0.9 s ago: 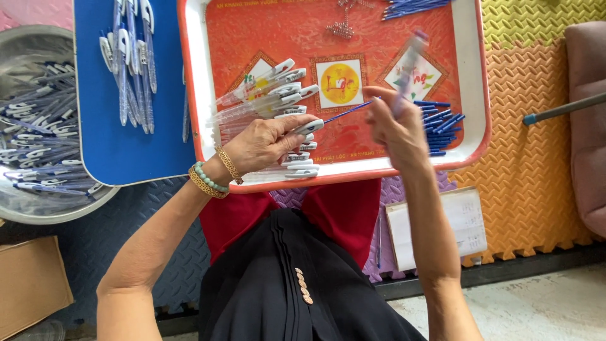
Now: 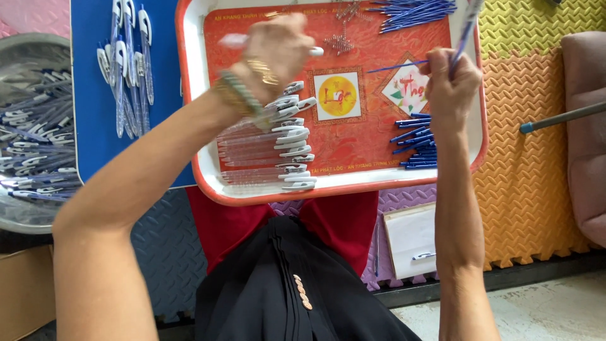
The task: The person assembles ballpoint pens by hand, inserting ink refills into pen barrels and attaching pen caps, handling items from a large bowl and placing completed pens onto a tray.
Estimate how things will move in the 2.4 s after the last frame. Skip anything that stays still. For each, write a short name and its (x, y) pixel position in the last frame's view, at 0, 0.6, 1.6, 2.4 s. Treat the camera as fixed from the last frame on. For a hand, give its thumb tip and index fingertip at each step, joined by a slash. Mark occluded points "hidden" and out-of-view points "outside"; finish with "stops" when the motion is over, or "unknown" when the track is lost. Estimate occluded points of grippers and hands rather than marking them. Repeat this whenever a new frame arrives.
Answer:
clear pen barrel with white clip: (271, 45) (257, 120) stops
blue and white ballpoint pen: (466, 33) (530, 56) (382, 123) (350, 131)
blue and white ballpoint pen: hidden hidden (202, 122) (275, 150)
left hand: (295, 43)/(288, 50) (167, 72)/(157, 49) (209, 145)/(206, 101) (270, 157)/(283, 127)
right hand: (438, 47)/(429, 58) (527, 48)/(509, 34) (326, 127)/(329, 122) (291, 134)/(298, 129)

